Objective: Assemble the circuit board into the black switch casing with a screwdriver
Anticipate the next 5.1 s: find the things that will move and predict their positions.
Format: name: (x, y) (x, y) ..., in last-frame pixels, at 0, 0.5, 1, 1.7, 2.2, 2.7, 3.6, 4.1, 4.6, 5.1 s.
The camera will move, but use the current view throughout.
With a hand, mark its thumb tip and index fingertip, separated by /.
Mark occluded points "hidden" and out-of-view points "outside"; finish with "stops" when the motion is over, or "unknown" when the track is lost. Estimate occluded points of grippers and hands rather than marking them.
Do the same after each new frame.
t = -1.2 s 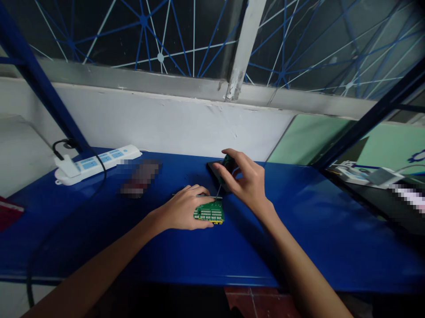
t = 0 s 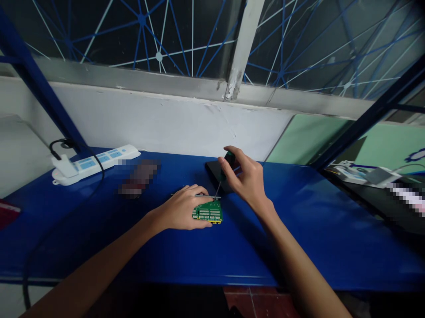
green and black screwdriver: (225, 168) (222, 169) (222, 167) (221, 168) (222, 168) (223, 167) (223, 169) (228, 164) (216, 165) (210, 169)
left hand: (211, 225)/(216, 202) (211, 225)/(216, 201) (210, 225)/(216, 201) (211, 225)/(216, 202) (211, 224)/(216, 201) (211, 225)/(216, 202) (210, 225)/(215, 202) (213, 212)/(212, 198) (181, 180)/(189, 179) (182, 183)/(189, 183)
right hand: (223, 161)/(224, 150) (224, 162)/(221, 148) (219, 165)/(220, 150) (218, 167)/(218, 153) (221, 164)/(219, 151) (218, 166)/(219, 151) (215, 169)/(221, 156) (227, 160)/(229, 147) (213, 167)/(218, 157) (207, 172)/(212, 163)

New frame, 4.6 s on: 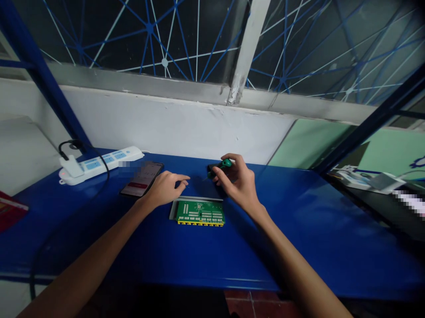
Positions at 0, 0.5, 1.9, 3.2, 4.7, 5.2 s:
green and black screwdriver: (219, 168) (213, 172) (216, 169) (222, 168) (213, 177) (209, 179)
left hand: (183, 182)/(191, 181) (185, 185)/(191, 185) (189, 184)/(190, 186) (200, 193)/(204, 191) (193, 229)/(204, 202) (201, 211)/(204, 203)
right hand: (215, 170)/(221, 160) (210, 174)/(215, 166) (215, 169)/(223, 160) (223, 166)/(231, 153) (209, 180)/(211, 161) (213, 182)/(209, 164)

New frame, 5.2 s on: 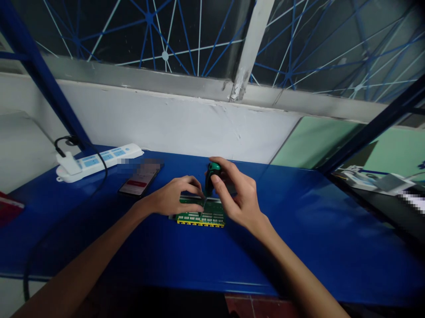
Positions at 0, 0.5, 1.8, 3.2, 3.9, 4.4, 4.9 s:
left hand: (202, 211)/(205, 202) (209, 214)/(209, 214) stops
right hand: (215, 181)/(211, 162) (212, 183)/(209, 161) (208, 187)/(207, 162) stops

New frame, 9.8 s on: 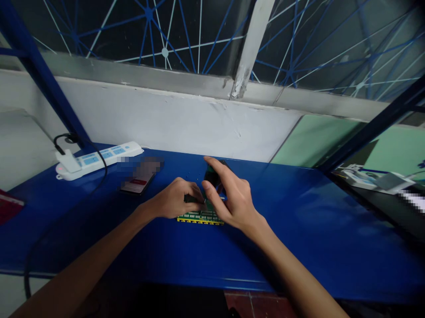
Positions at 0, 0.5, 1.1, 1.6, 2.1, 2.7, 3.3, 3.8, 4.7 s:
green and black screwdriver: (210, 178) (210, 178) (209, 178) (209, 177) (222, 171) (214, 169) (210, 173) (215, 168) (219, 166)
left hand: (206, 207)/(205, 209) (206, 207)/(208, 212) (206, 206)/(206, 213) (205, 207)/(207, 213) (192, 179)/(200, 179) (182, 184)/(191, 182) (183, 185)/(193, 184) (187, 186)/(189, 181) (189, 186)/(191, 188)
right hand: (208, 185)/(205, 159) (209, 185)/(205, 159) (207, 186)/(204, 160) (205, 185)/(203, 161) (218, 173)/(223, 149) (210, 173)/(212, 160) (207, 176)/(208, 163) (213, 170)/(218, 157) (219, 165)/(226, 151)

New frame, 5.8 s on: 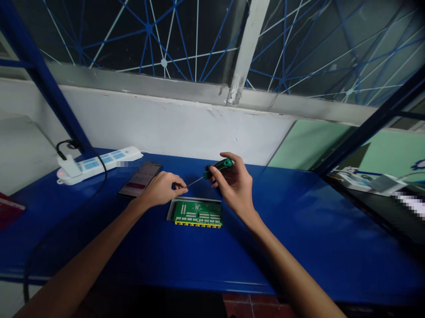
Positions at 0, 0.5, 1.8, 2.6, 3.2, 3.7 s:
green and black screwdriver: (214, 170) (214, 171) (213, 171) (215, 171) (202, 167) (191, 169)
left hand: (187, 189)/(186, 191) (186, 188)/(185, 191) (187, 189)/(186, 191) (194, 192)/(196, 189) (192, 194)/(195, 195) (187, 193)/(191, 195)
right hand: (213, 170)/(220, 156) (212, 171)/(219, 157) (211, 172)/(217, 157) (211, 172)/(218, 157) (197, 170)/(203, 150) (189, 174)/(192, 150)

